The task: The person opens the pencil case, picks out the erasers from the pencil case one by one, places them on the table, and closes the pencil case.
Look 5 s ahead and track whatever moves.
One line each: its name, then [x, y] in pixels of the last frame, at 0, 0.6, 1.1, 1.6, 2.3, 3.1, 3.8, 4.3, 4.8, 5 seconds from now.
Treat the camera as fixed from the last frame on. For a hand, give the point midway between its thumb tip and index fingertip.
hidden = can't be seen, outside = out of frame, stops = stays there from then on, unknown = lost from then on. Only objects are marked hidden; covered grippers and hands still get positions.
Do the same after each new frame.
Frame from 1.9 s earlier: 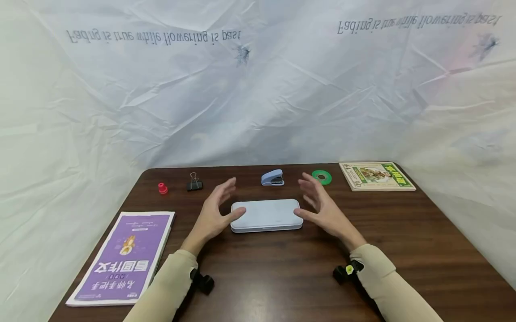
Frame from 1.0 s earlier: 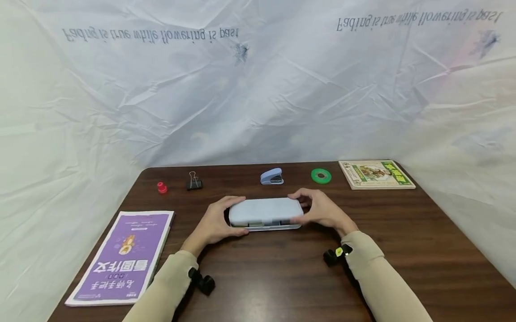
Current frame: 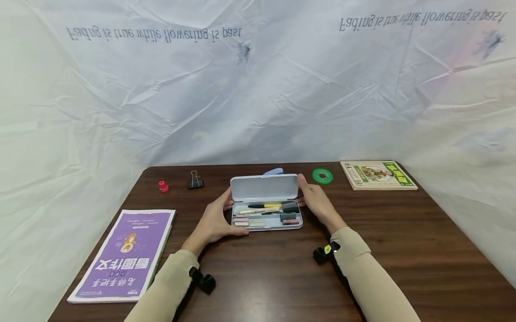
black eraser: [290, 206] [290, 206] [290, 206] [287, 207] [297, 196] [349, 203] stops
right hand: [299, 185] [307, 178] [290, 200] [290, 211] [302, 195] [353, 202] [318, 191] [289, 209] stops

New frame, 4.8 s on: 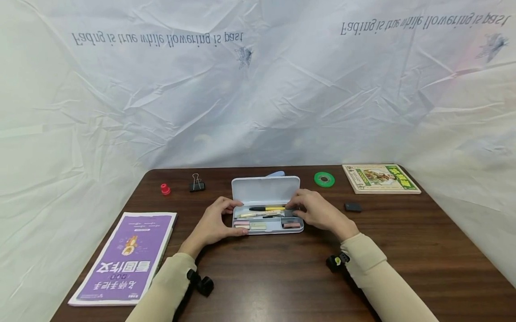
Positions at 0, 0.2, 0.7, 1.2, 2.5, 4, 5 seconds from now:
gray eraser: [289, 213] [289, 214] [311, 197] [355, 209] [358, 223] stops
blue-gray eraser: [290, 220] [290, 220] [290, 220] [290, 220] [290, 220] [295, 206] [325, 205]
right hand: [292, 213] [292, 213] [317, 199] [358, 212] [322, 194] [300, 206] [327, 207]

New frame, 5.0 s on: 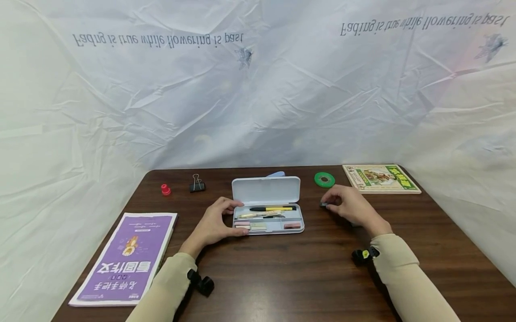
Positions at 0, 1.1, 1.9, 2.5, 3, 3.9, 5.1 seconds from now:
salmon pink eraser: [292, 225] [292, 225] [299, 213] [335, 210] [333, 219] [337, 222] [337, 222]
right hand: [328, 207] [307, 205] [300, 215] [337, 211] [335, 222] [316, 212] [255, 229]

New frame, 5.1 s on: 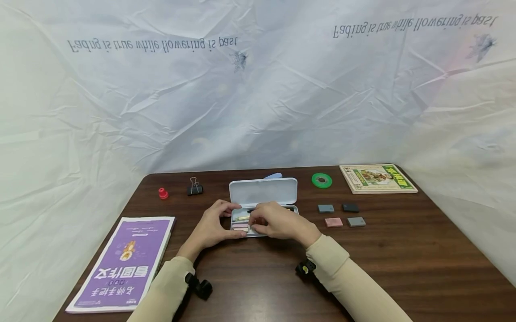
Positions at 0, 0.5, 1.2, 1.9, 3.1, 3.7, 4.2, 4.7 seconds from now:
pale green eraser: [253, 227] [261, 221] [326, 206] [364, 238] stops
right hand: [252, 231] [258, 225] [327, 210] [366, 243] [319, 203] [271, 196] [255, 229] [253, 236]

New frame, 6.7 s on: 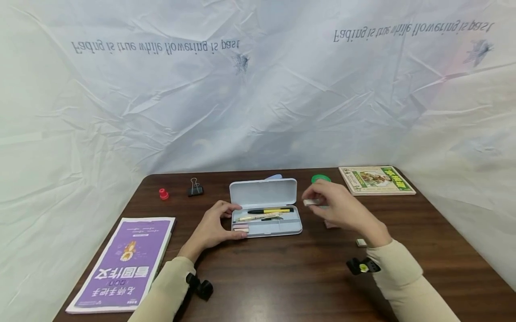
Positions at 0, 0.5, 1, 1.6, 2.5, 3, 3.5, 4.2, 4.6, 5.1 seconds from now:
white eraser: [311, 202] [339, 227] [340, 241] stops
light pink eraser: [240, 226] [240, 226] [240, 226] [240, 226] [240, 226] [239, 227] [241, 220] [291, 200] [350, 220] [371, 251]
right hand: [309, 206] [338, 230] [337, 246] [332, 237] [239, 218] [238, 232] [243, 224] [294, 203] [355, 225] [376, 257]

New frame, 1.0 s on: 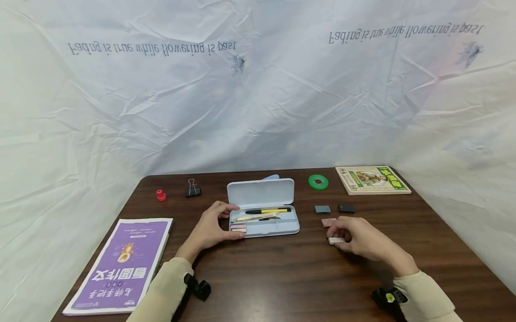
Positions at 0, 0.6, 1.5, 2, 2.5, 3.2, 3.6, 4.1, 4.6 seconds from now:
light pink eraser: [238, 227] [238, 227] [238, 227] [236, 227] [239, 220] [288, 200] [347, 219] [367, 249] [368, 258]
right hand: [334, 245] [329, 236] [237, 218] [236, 231] [241, 224] [291, 202] [351, 223] [372, 255] [371, 264]

